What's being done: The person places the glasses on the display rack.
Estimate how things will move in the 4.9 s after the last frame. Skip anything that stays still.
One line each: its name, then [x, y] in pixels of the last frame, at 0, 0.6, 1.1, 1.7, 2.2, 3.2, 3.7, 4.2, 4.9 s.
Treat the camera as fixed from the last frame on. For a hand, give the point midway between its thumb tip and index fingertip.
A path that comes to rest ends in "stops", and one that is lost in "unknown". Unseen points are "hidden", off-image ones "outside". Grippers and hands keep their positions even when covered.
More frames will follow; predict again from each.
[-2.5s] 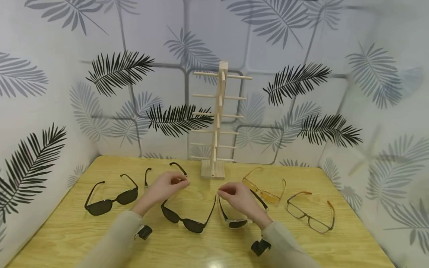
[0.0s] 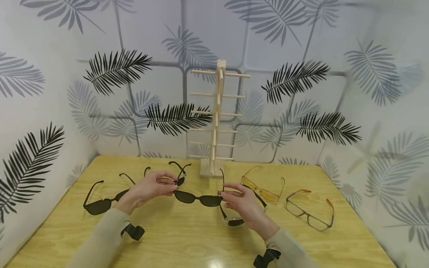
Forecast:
black sunglasses: [198, 199] [204, 190] [207, 184] [211, 178] [212, 173] stops
left hand: [182, 180] [186, 173] [189, 168] [192, 164] [194, 160] [195, 159] [196, 160] [196, 163] [207, 182]
right hand: [223, 185] [228, 177] [230, 172] [232, 167] [233, 163] [230, 162] [233, 163] [236, 165] [244, 178]

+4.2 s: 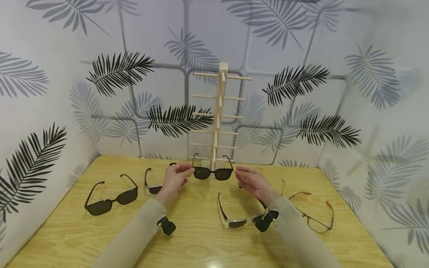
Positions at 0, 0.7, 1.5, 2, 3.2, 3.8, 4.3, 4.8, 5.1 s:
clear-framed sunglasses with gray lenses: [249, 220] [249, 220] [249, 220] [250, 220] [235, 215] [231, 211] [226, 205] [222, 195] [219, 189]
left hand: [196, 165] [208, 183] [219, 198] [223, 204] [212, 200] [210, 195] [205, 188] [200, 178] [198, 171]
right hand: [236, 167] [245, 180] [262, 192] [261, 198] [252, 196] [250, 192] [247, 186] [242, 177] [241, 171]

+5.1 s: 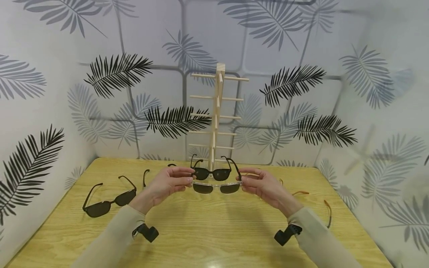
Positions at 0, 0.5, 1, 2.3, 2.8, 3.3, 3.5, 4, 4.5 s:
clear-framed sunglasses with gray lenses: [217, 188] [214, 184] [213, 176] [213, 161] stops
left hand: [196, 172] [193, 170] [191, 164] [194, 150] [194, 150] [194, 150] [194, 150] [187, 151] [182, 157]
right hand: [239, 171] [238, 168] [237, 164] [234, 152] [233, 152] [233, 153] [234, 153] [236, 152] [226, 160]

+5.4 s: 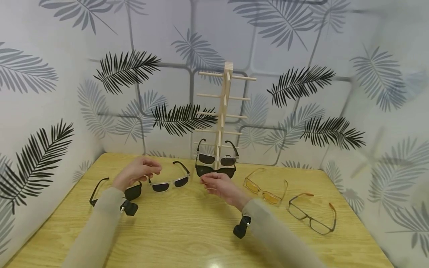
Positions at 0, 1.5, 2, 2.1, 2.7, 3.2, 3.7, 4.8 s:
clear-framed sunglasses with blue lenses: [172, 184] [168, 185] [166, 184] [166, 184] [168, 180] [173, 174] [174, 171] [199, 163]
left hand: [167, 165] [156, 172] [157, 168] [156, 167] [156, 164] [161, 155] [159, 152] [182, 148]
right hand: [204, 175] [191, 178] [191, 173] [191, 173] [195, 167] [199, 161] [201, 158] [225, 151]

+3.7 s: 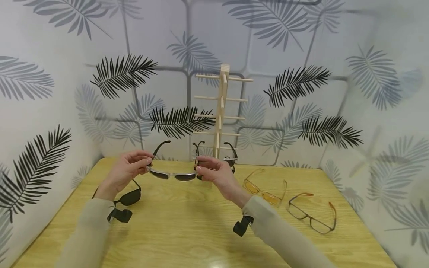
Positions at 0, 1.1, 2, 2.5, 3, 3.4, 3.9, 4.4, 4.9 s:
clear-framed sunglasses with blue lenses: [172, 176] [197, 167] [213, 156] [216, 151] [218, 149] stops
left hand: [158, 156] [180, 152] [194, 144] [197, 141] [199, 139] [199, 138] [199, 138] [193, 138] [186, 144]
right hand: [200, 160] [223, 153] [236, 145] [238, 141] [239, 139] [237, 138] [238, 137] [241, 139] [231, 145]

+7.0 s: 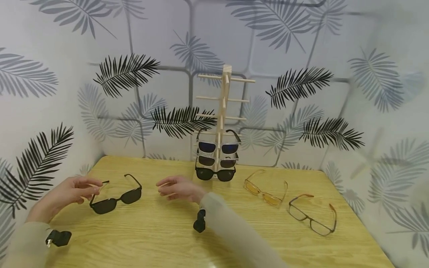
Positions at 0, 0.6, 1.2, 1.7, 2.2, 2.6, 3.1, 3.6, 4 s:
black sunglasses: [119, 200] [119, 200] [118, 202] [130, 202] [142, 195] [147, 192] [159, 189] [168, 180] [173, 174]
left hand: [111, 182] [101, 194] [106, 194] [119, 191] [130, 182] [136, 177] [145, 172] [152, 163] [153, 161]
right hand: [164, 183] [152, 185] [151, 185] [159, 185] [170, 180] [176, 176] [185, 172] [193, 165] [196, 160]

